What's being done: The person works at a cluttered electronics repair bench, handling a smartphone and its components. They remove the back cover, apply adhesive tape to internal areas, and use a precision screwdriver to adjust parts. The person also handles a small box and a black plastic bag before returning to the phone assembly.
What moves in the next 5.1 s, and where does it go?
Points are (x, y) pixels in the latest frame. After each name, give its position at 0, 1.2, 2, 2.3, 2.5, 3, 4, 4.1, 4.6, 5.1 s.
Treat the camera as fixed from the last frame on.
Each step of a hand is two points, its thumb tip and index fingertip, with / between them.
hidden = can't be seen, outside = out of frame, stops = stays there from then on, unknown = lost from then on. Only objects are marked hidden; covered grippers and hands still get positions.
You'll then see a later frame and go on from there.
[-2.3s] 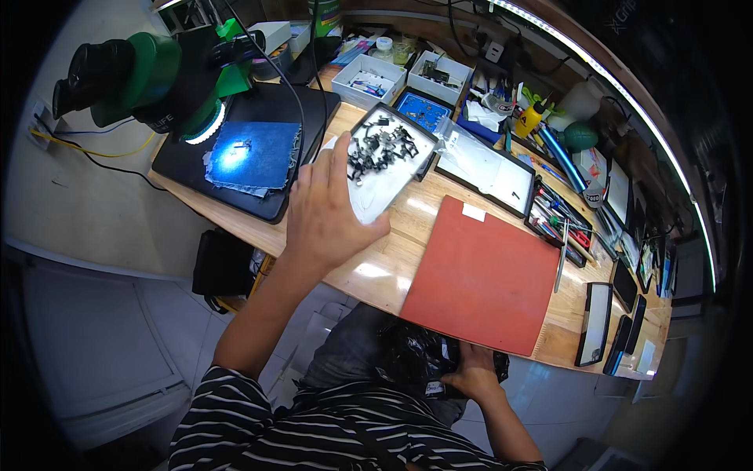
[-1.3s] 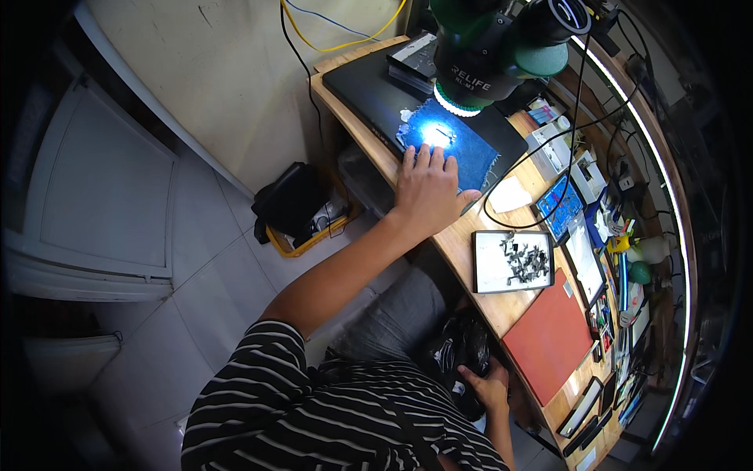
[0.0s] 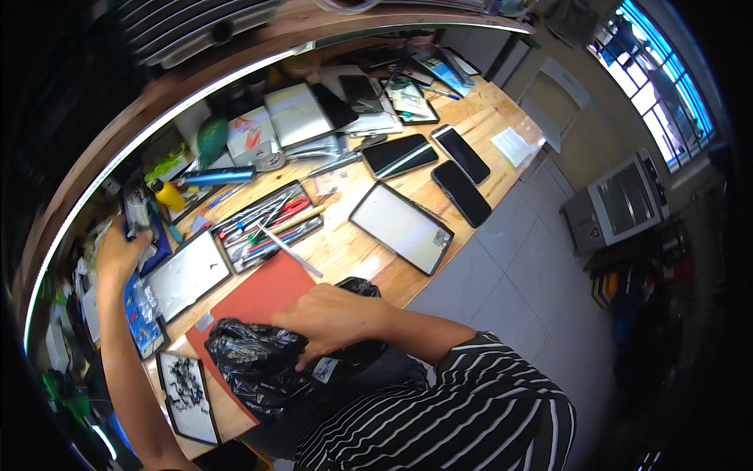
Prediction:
black plastic bag: (273, 359) (277, 362) (280, 363) (277, 362) (280, 361) (280, 360) (248, 364) (256, 365) (287, 360) (364, 417)
blue Salaman screen box: hidden hidden hidden hidden hidden hidden hidden (282, 343) (286, 326) (339, 386)
crumpled white cloth: (143, 249) (143, 249) (140, 244) (139, 242) (126, 229) (131, 240) stops
left hand: (144, 235)/(120, 215) (129, 215)/(121, 215) (162, 226)/(155, 245) (123, 214)/(126, 220) (101, 202)/(108, 214) (128, 217)/(123, 218) (283, 396)/(269, 391) (288, 407)/(271, 404) (284, 383)/(239, 358) (328, 414)/(324, 402)
right hand: (304, 365)/(292, 325) (316, 354)/(279, 329) (322, 353)/(283, 328) (324, 351)/(283, 328) (325, 350)/(285, 327) (318, 355)/(285, 324) (315, 353)/(271, 329) (317, 353)/(274, 323) (341, 343)/(317, 317) (385, 380)/(368, 345)

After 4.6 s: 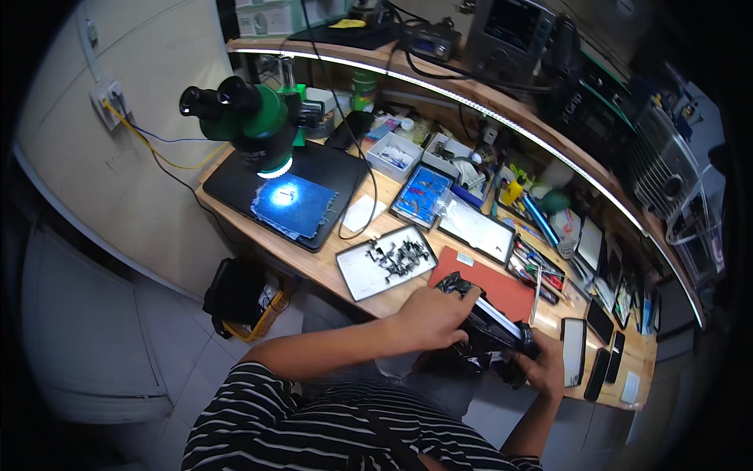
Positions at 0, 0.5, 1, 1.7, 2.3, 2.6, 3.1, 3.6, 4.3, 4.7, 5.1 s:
black plastic bag: (480, 330) (465, 404) (414, 398) (466, 379) (438, 347) hidden hidden hidden hidden hidden hidden
blue Salaman screen box: (494, 318) (480, 375) (457, 364) (481, 317) stops
left hand: (465, 336)/(468, 295) (464, 377)/(458, 372) (426, 332)/(425, 330) (436, 314)/(463, 309) (391, 345)/(402, 350) (359, 370)/(366, 370) (374, 365)/(380, 366) (389, 363)/(392, 362) (446, 359)/(451, 350) (423, 330)/(428, 324) (425, 327)/(432, 323)
right hand: (508, 358)/(519, 333) (501, 400)/(520, 374) (447, 420)/(451, 398) (459, 396)/(456, 386) (463, 334)/(467, 325) (469, 327)/(475, 325) (463, 324)/(470, 323) (460, 322)/(469, 320) (587, 368)/(584, 364) (590, 303)/(591, 295) (587, 312)/(590, 302)

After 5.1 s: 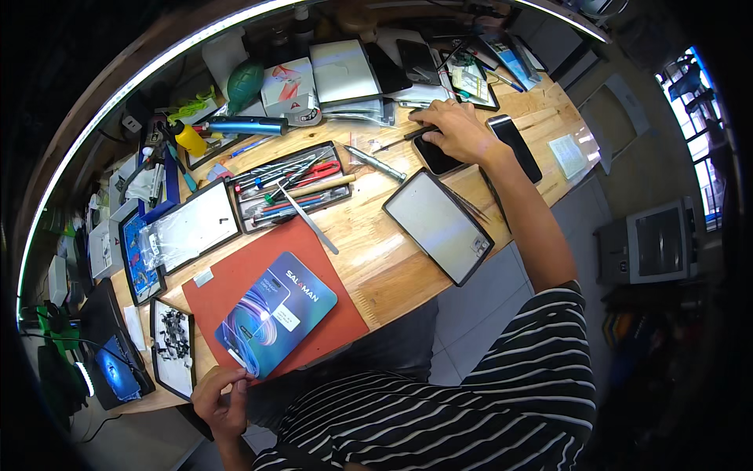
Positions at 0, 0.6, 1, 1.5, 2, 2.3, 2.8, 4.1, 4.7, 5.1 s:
blue Salaman screen box: (275, 313) (275, 313) (275, 313) (275, 313) (275, 313) (275, 313) (282, 307) (244, 348) (256, 314) (266, 310)
replacement phone screen: hidden hidden hidden hidden hidden hidden hidden (280, 299) (319, 260) (349, 231)
flat metal file: (308, 219) (308, 219) (308, 219) (326, 230) hidden hidden hidden hidden hidden hidden
dark-handled utility knife: (406, 138) (354, 168) (385, 124) (338, 160) stops
silver pen-shaped tool: (376, 162) (351, 158) (371, 123) (337, 184) stops
metal tweezers: (468, 205) (468, 205) (468, 205) (468, 205) (460, 165) (321, 154) hidden hidden hidden hidden
left hand: (242, 377)/(240, 371) (234, 375)/(233, 367) (251, 362)/(253, 353) (304, 224)/(311, 220) (282, 171)/(277, 155) (270, 275)/(244, 234) (297, 341)/(250, 278) (278, 394)/(180, 332) (291, 353)/(207, 290) (298, 345)/(222, 277)
right hand: (425, 136)/(419, 121) (364, 182)/(385, 167) (398, 146)/(406, 131) (470, 186)/(470, 177) (485, 178)/(487, 172) (362, 151)/(366, 141) (351, 274)/(355, 249) (335, 277)/(330, 260) (315, 259)/(326, 259) (373, 232)/(375, 206)

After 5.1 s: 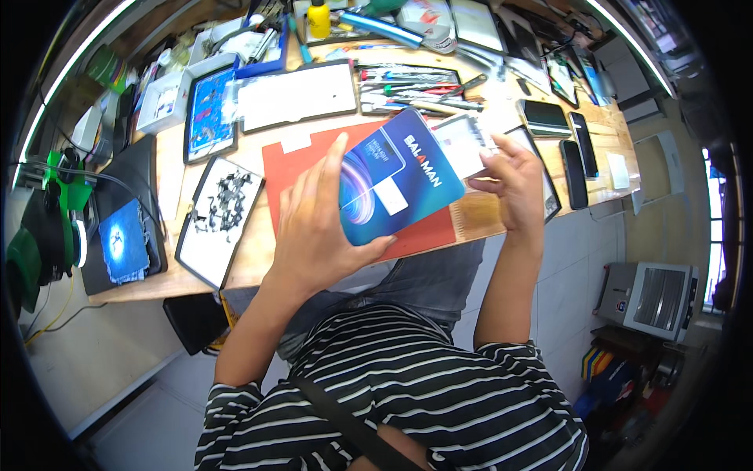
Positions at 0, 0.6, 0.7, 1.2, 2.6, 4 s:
blue Salaman screen box: (388, 179) (374, 196) stops
replacement phone screen: (459, 147) (407, 132) (386, 143) (364, 164) (359, 173) (346, 163)
small white sticker tab: hidden (382, 109) (366, 112) (355, 133) (360, 146) hidden
left hand: (382, 239)/(342, 135) (384, 169)/(384, 143) (355, 154)/(363, 140) (335, 167)/(344, 155) (349, 186)/(327, 138) (346, 187)/(318, 133)
right hand: (486, 151)/(484, 135) (448, 193)/(451, 158) (423, 206)/(426, 169) (411, 209)/(401, 189) (364, 159)/(371, 130) (362, 150)/(364, 136)

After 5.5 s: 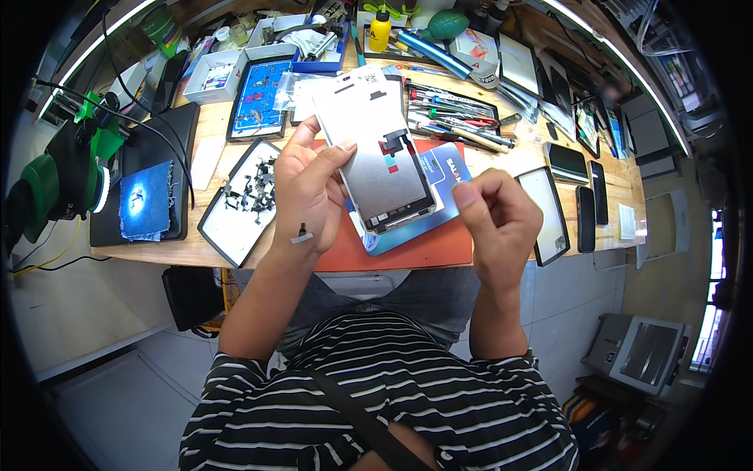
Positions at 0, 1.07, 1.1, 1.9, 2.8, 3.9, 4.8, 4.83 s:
blue Salaman screen box: (414, 200) (414, 200) (414, 200) (414, 200) (414, 200) (402, 206) (614, 170) (614, 171)
replacement phone screen: (374, 150) (395, 155) (391, 155) (399, 138) (386, 179) (312, 239) (390, 227) (390, 227)
small white sticker tab: (302, 237) (318, 238) (314, 236) (336, 266) hidden (253, 335) hidden hidden
left hand: (349, 142)/(338, 111) (363, 139)/(404, 129) (362, 138)/(404, 129) (394, 161)/(395, 135) (404, 206)/(374, 154) (252, 236)/(254, 203) (328, 67)/(310, 70) (324, 61)/(310, 62)
right hand: (442, 199)/(449, 194) (405, 208)/(414, 173) (409, 206)/(421, 172) (394, 225)/(400, 206) (452, 171)/(455, 162) (438, 235)/(399, 169) (605, 176)/(625, 186) (607, 174)/(628, 184)

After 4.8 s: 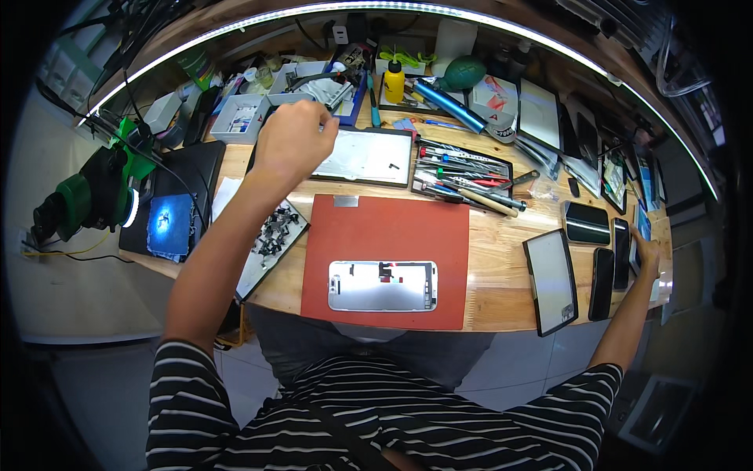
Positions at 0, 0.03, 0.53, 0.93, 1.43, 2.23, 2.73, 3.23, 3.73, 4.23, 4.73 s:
blue Salaman screen box: (641, 224) (641, 224) (641, 241) stops
yellow cotton swab: hidden hidden hidden (349, 85) (376, 214) (378, 231) (366, 229) (364, 229) (377, 229) (367, 233) (278, 222)
small white sticker tab: hidden hidden hidden hidden (271, 258) (303, 281) (296, 281) (297, 281) (305, 285) (301, 290) (239, 276)
left hand: (337, 122)/(322, 123) (336, 115)/(324, 114) (338, 105)/(333, 94) (348, 99)/(339, 108) (362, 222)/(363, 219) (375, 243)/(382, 229) (367, 232)/(368, 226) (366, 232)/(364, 226) (372, 236)/(375, 230) (363, 238)/(366, 232) (277, 206)/(282, 203)
right hand: (632, 231)/(653, 240) (634, 229)/(655, 238) (658, 241)/(662, 235) (571, 217)/(568, 203) (391, 220)/(397, 203) (508, 185)/(507, 173) (507, 177)/(507, 170) (448, 224)/(452, 219) (513, 197)/(516, 200) (479, 165)/(485, 167) (304, 67)/(325, 76)

